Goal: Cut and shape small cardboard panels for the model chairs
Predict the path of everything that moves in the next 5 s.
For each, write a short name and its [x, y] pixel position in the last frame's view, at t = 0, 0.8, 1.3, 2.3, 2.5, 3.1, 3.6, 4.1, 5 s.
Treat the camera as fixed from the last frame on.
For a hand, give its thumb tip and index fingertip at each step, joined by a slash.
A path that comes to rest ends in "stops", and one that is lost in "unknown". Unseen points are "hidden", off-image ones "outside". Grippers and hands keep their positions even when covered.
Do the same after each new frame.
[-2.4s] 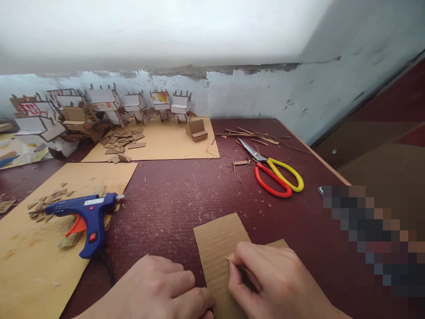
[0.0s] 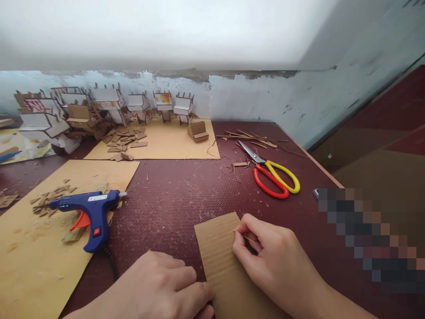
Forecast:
thin wooden toothpick: [239, 233] [239, 244] [237, 253] [225, 257] [228, 256] [225, 256] [237, 252] [239, 246] [239, 232]
right hand: [243, 233]/[246, 246] [241, 240]/[245, 255] [242, 250]/[246, 265] [235, 258]/[239, 275] [237, 258]/[243, 274] [237, 259]/[237, 274] [245, 249]/[247, 265] [244, 243]/[246, 258] [242, 231]/[244, 244]

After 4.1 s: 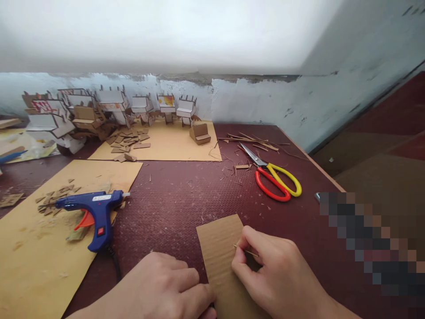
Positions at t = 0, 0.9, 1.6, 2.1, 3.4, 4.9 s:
thin wooden toothpick: [240, 248] [241, 234] [242, 240] [238, 251] [209, 254] [209, 248]
right hand: [246, 245]/[248, 260] [244, 232]/[245, 246] [244, 238]/[248, 252] [243, 249]/[247, 265] [222, 254]/[212, 266] [219, 236]/[211, 252]

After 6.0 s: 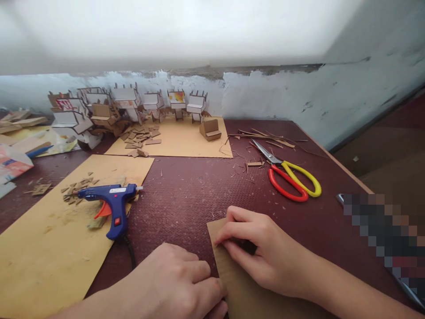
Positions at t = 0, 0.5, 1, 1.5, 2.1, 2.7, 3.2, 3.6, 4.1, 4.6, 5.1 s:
thin wooden toothpick: [218, 245] [223, 249] [224, 248] [222, 250] [222, 250] [232, 247] [227, 255] [229, 256] [230, 256] [216, 250] [222, 251]
right hand: [230, 241]/[221, 252] [233, 245]/[226, 256] [236, 244]/[230, 253] [235, 245]/[222, 255] [236, 245]/[229, 258] [246, 249]/[241, 262] [246, 261]/[242, 279] [247, 268]/[251, 287] [246, 265]/[250, 283] [230, 258]/[229, 272] [230, 257]/[232, 273]

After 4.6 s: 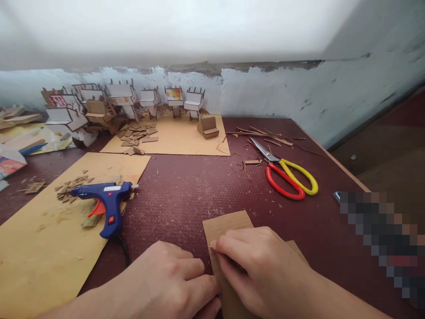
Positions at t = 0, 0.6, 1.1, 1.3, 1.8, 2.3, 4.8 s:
thin wooden toothpick: [211, 247] [217, 248] [208, 245] [210, 247] [232, 243] [215, 249] hidden
left hand: [219, 296]/[206, 307] [218, 293]/[206, 308] [220, 295]/[205, 310] [220, 293]/[206, 307] [219, 294]/[211, 298] stops
right hand: [225, 255]/[224, 269] [226, 254]/[227, 271] [223, 254]/[221, 270] [226, 257]/[223, 275] [246, 241]/[245, 260] [233, 252]/[218, 261] unknown

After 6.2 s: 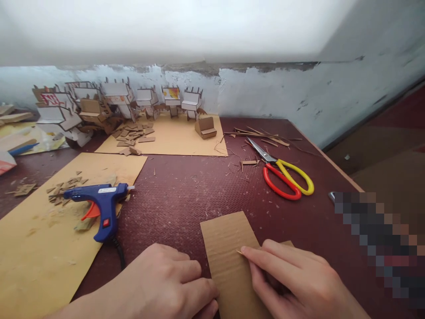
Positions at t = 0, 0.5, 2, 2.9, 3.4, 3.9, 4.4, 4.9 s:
notched brown cardboard sheet: [240, 279] [240, 279] [240, 279] [240, 279] [264, 292] [273, 118] [223, 141] [239, 136]
thin wooden toothpick: [240, 253] [242, 247] [240, 251] [280, 209] [278, 202] [219, 187] [214, 186] [214, 186]
left hand: [218, 296]/[205, 304] [214, 296]/[206, 305] [214, 292]/[209, 303] [234, 303]/[232, 232] [244, 307]/[220, 254] [189, 156]/[195, 135] [191, 163]/[195, 154] [194, 167]/[197, 153]
right hand: [260, 256]/[240, 257] [257, 254]/[240, 250] [257, 254]/[241, 255] [274, 205]/[263, 202] [263, 194]/[267, 197] [216, 182]/[218, 172] [275, 173]/[280, 166] [282, 164]/[286, 160]

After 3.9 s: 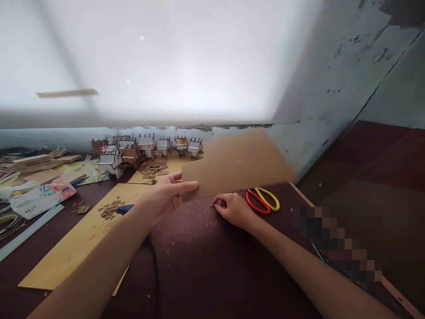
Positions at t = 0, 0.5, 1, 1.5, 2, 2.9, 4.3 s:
notched brown cardboard sheet: [239, 164] [216, 174] [225, 171] [210, 163] [207, 161] [194, 158] [209, 163]
scissors with red and yellow handles: [259, 197] [255, 193] [258, 191] [285, 169] [237, 198] [231, 216] [227, 220]
left hand: [199, 183]/[200, 174] [198, 188]/[199, 183] [200, 190]/[201, 182] [194, 183]/[194, 177] [194, 183]/[192, 175] [187, 176]/[182, 168] [195, 182]/[192, 172]
right hand: [213, 203]/[214, 196] [254, 197]/[258, 191] [257, 189]/[261, 187] [259, 176]/[263, 179] [228, 205]/[237, 218] [221, 217]/[243, 235] [216, 217]/[238, 238]

